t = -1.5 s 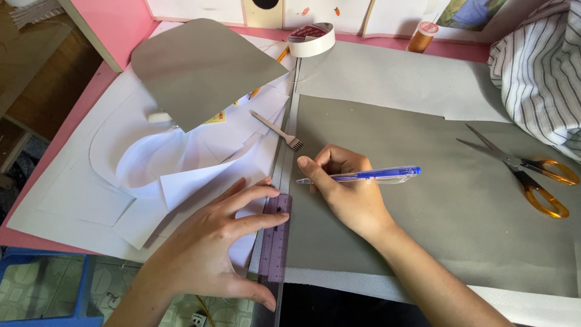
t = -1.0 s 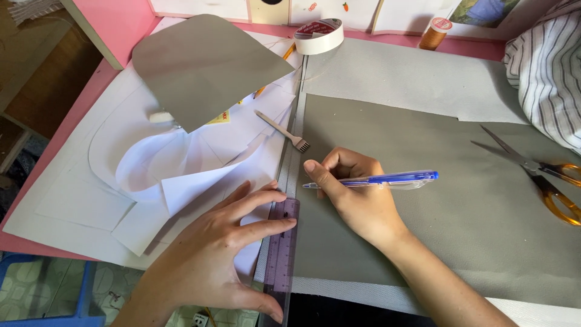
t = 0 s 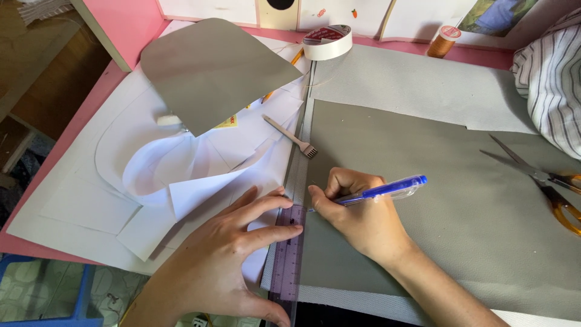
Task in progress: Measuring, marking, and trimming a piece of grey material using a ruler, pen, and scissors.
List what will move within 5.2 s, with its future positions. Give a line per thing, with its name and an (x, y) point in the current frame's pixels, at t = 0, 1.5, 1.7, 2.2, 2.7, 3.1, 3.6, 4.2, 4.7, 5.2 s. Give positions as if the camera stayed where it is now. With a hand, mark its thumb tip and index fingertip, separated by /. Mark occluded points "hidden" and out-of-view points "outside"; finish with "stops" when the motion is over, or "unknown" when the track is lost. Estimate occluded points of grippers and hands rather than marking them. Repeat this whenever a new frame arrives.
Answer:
translucent purple ruler: (285, 272) (280, 266) (279, 258) (328, 221) outside outside outside outside outside outside
blue ballpoint pen: (369, 193) (394, 188) (410, 214) outside outside outside outside outside outside outside
left hand: outside/(299, 232) (288, 302)/(282, 224) (284, 275)/(285, 227) (333, 222)/(340, 166) outside outside outside outside outside outside
right hand: (311, 189)/(342, 207) (331, 166)/(350, 193) (351, 179)/(367, 205) outside outside outside outside outside outside outside

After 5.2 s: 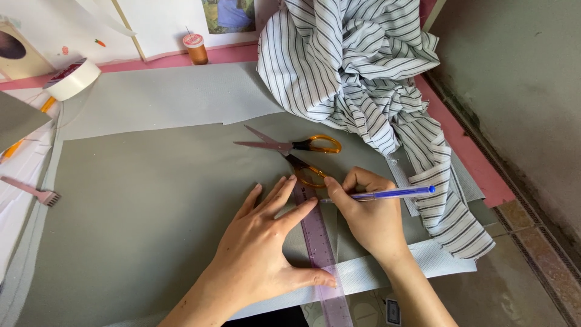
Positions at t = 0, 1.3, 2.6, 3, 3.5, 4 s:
blue ballpoint pen: (379, 194) (385, 194) (385, 194) (383, 193) (378, 195) (345, 244)
right hand: (327, 180)/(350, 205) (333, 176)/(353, 201) (332, 177)/(351, 202) (331, 177)/(351, 201) (326, 179)/(348, 204) (310, 205)/(334, 229)

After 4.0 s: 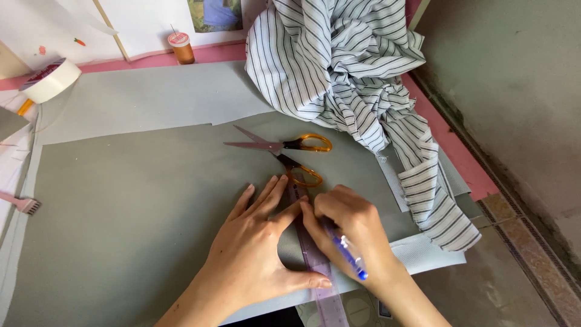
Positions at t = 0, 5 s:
translucent purple ruler: (315, 253) (190, 245)
blue ballpoint pen: (339, 243) (296, 268)
right hand: (303, 204)/(328, 228) (277, 252)/(259, 238)

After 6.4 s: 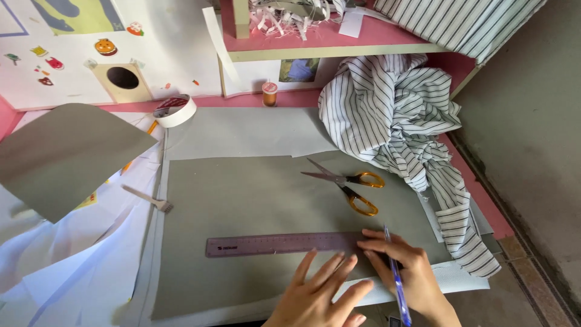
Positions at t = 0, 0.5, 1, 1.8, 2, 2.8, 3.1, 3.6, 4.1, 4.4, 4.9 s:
translucent purple ruler: (286, 244) (302, 250) (304, 249) stops
blue ballpoint pen: (396, 272) (414, 267) (408, 264) (407, 263) (408, 264) (407, 268) (407, 268) (425, 243) (316, 215) stops
left hand: (364, 313)/(362, 285) (394, 307)/(393, 264) (384, 304)/(378, 251) (357, 299)/(353, 255) (358, 304)/(352, 255) (354, 307)/(351, 259) (356, 307)/(351, 259) (351, 314)/(350, 260) stops
right hand: (367, 255)/(359, 246) (388, 251)/(385, 233) (382, 248)/(381, 234) (381, 248)/(381, 236) (381, 248)/(381, 237) (381, 246)/(380, 238) (382, 246)/(381, 238) (409, 211)/(402, 204) (281, 217)/(301, 226) (282, 217)/(305, 225) (283, 217)/(306, 225)

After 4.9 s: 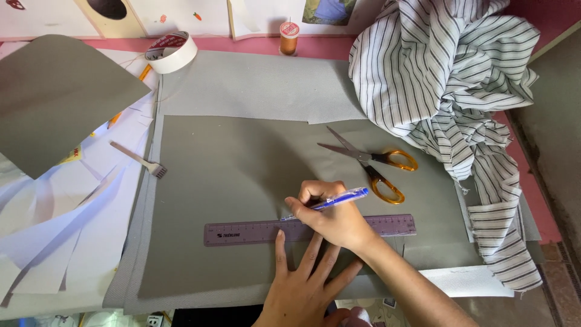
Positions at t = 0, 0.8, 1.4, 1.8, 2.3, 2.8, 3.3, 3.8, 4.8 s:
blue ballpoint pen: (325, 205) (326, 205) (325, 211) (338, 214) (367, 213) (403, 209) (445, 216) (466, 219) (448, 227)
left hand: (354, 314)/(363, 261) (353, 311)/(362, 259) (352, 311)/(362, 259) (350, 311)/(362, 258) (350, 301)/(364, 256) (355, 309)/(362, 257) (363, 313)/(364, 257) (361, 311)/(365, 257) (355, 291)/(365, 256)
right hand: (288, 200)/(315, 213) (289, 200)/(314, 215) (286, 207)/(311, 218) (297, 213)/(326, 220) (325, 212)/(352, 222) (360, 210)/(384, 221) (398, 211)/(419, 228) (419, 205)/(427, 217) (413, 200)/(418, 231)

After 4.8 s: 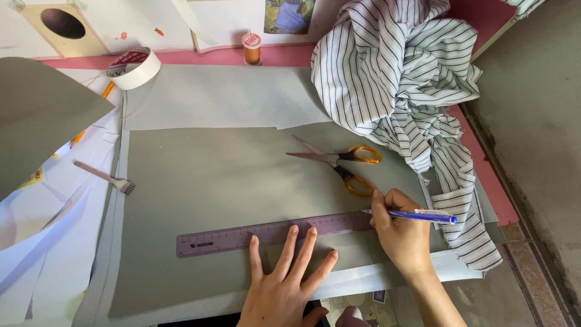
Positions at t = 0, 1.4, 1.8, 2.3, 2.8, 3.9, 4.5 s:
translucent purple ruler: (282, 233) (279, 235) (220, 250) (199, 250) (195, 250) stops
blue ballpoint pen: (409, 215) (418, 222) (365, 243) (339, 246) (326, 255) (277, 294) (279, 295)
left hand: (329, 285)/(335, 250) (334, 309)/(330, 256) (279, 319)/(269, 265) (255, 312)/(240, 265) (250, 310)/(230, 259) (205, 300)/(159, 257) (206, 299)/(161, 256)
right hand: (377, 193)/(383, 222) (384, 192)/(376, 206) (334, 213)/(319, 225) (314, 213)/(291, 222) (294, 228)/(277, 238) (246, 283)/(244, 263) (247, 282)/(245, 263)

